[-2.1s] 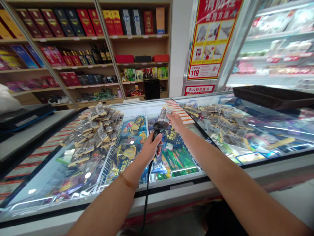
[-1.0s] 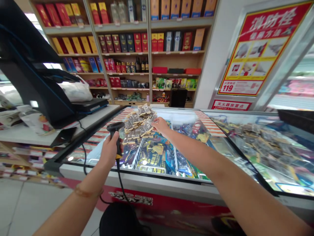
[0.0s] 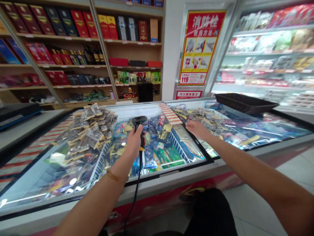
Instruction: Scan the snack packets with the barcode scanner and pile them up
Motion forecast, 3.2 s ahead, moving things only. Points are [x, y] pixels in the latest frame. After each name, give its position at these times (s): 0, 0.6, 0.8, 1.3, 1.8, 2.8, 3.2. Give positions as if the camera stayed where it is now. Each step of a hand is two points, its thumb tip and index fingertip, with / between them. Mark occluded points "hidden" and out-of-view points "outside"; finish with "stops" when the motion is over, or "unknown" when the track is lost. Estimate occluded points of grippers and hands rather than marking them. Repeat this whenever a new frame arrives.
black corded barcode scanner: [139, 125] [147, 129] [144, 127] [143, 127] [144, 126] [148, 128] [110, 127]
clear snack packet with tan edges: hidden [209, 134] [199, 120] [151, 117] [152, 115] [155, 116] [150, 116]
left hand: [143, 123]/[141, 131] [151, 129]/[147, 135] [149, 128]/[146, 134] [148, 127]/[145, 133] [149, 127]/[147, 133] [153, 130]/[149, 136] [115, 128]/[115, 136]
right hand: [187, 128]/[186, 128] [215, 142]/[214, 133] [201, 130]/[200, 122] [149, 119]/[149, 116] [150, 118]/[151, 116] [156, 113]/[157, 116] [149, 120]/[150, 117]

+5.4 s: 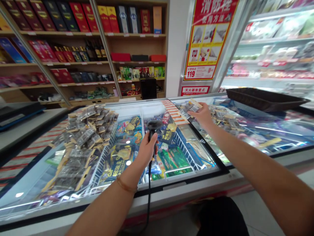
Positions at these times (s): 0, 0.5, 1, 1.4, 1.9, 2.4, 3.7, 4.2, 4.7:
black corded barcode scanner: [154, 129] [152, 127] [156, 128] [155, 129] [86, 131] [25, 150] [153, 128] stops
clear snack packet with tan edges: [193, 107] [161, 114] [160, 114] [162, 113] [140, 117] [92, 126] hidden hidden hidden
clear snack packet with tan edges: hidden hidden hidden hidden hidden hidden [207, 119] [164, 113] [160, 115]
left hand: [158, 132]/[155, 138] [157, 131]/[153, 137] [161, 133]/[156, 139] [160, 133]/[156, 138] [94, 132]/[97, 141] [33, 149]/[46, 158] [158, 131]/[154, 136] stops
right hand: [186, 113]/[194, 104] [161, 114]/[161, 113] [160, 112]/[160, 112] [164, 112]/[163, 113] [142, 118]/[144, 116] [96, 126]/[99, 120] [205, 120]/[210, 120] [164, 111]/[165, 111] [160, 112]/[162, 114]

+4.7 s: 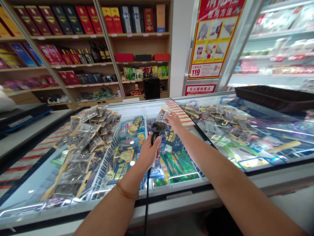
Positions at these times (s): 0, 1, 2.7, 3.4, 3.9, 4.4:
black corded barcode scanner: [158, 130] [95, 131] [158, 130] [158, 130] [162, 131] [168, 132]
clear snack packet with tan edges: [163, 116] [142, 119] hidden hidden hidden hidden
clear snack packet with tan edges: hidden hidden [221, 131] [190, 122] [167, 115] [168, 116]
left hand: [163, 136]/[158, 141] [102, 131]/[105, 140] [164, 132]/[159, 138] [165, 132]/[161, 137] [168, 136]/[164, 139] [171, 139]/[168, 142]
right hand: [163, 113]/[165, 114] [141, 119]/[145, 115] [220, 132]/[222, 131] unknown

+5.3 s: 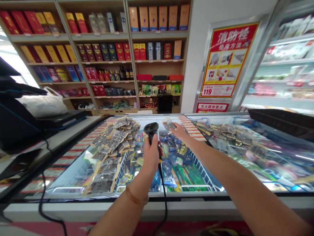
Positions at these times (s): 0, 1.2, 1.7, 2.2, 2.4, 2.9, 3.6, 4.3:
black corded barcode scanner: [151, 132] [165, 133] [179, 140] [177, 139] [176, 139] [181, 141] [182, 141] [120, 136]
clear snack packet with tan edges: hidden hidden [241, 134] [214, 121] [187, 126] [183, 129] [182, 128] [163, 131]
left hand: [158, 132]/[156, 140] [170, 132]/[168, 139] [183, 144]/[179, 150] [183, 143]/[178, 148] [182, 142]/[177, 147] [186, 146]/[180, 151] [187, 146]/[180, 150] [126, 134]/[125, 142]
right hand: [169, 128]/[170, 125] [204, 133]/[201, 130] [236, 137]/[246, 136] [213, 123]/[214, 122] [187, 125]/[188, 126] [183, 127]/[181, 129] [183, 127]/[182, 129] [165, 134]/[166, 131]

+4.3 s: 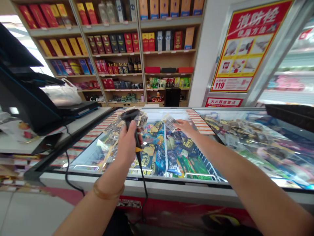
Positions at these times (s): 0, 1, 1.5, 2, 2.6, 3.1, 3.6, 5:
black corded barcode scanner: [130, 121] [133, 124] [189, 125] [187, 128] [189, 130] [193, 131] [190, 129] [188, 125]
left hand: [137, 119]/[135, 127] [139, 122]/[137, 130] [195, 127]/[189, 132] [193, 131]/[188, 136] [195, 133]/[190, 137] [198, 135]/[193, 139] [195, 133]/[190, 136] [194, 127]/[189, 132]
right hand: [171, 125]/[173, 122] [180, 132]/[182, 131] [265, 142]/[292, 148] unknown

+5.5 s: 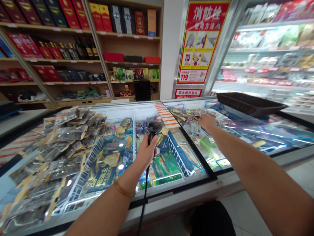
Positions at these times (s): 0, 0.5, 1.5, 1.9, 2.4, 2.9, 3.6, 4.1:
black corded barcode scanner: [154, 129] [149, 130] [158, 132] [159, 132] [134, 123] [71, 128] [149, 128] [153, 133]
clear snack packet with tan edges: [198, 119] [164, 128] [162, 116] [163, 117] [152, 120] [135, 124] [105, 132] [105, 132]
left hand: [159, 135]/[156, 138] [155, 132]/[152, 137] [163, 138]/[159, 140] [163, 139]/[159, 142] [140, 123]/[138, 131] [79, 126]/[81, 136] [154, 134]/[150, 138] [158, 138]/[152, 142]
right hand: [200, 119]/[198, 121] [171, 129]/[168, 129] [164, 116]/[164, 114] [163, 115]/[163, 114] [154, 116]/[155, 117] unknown

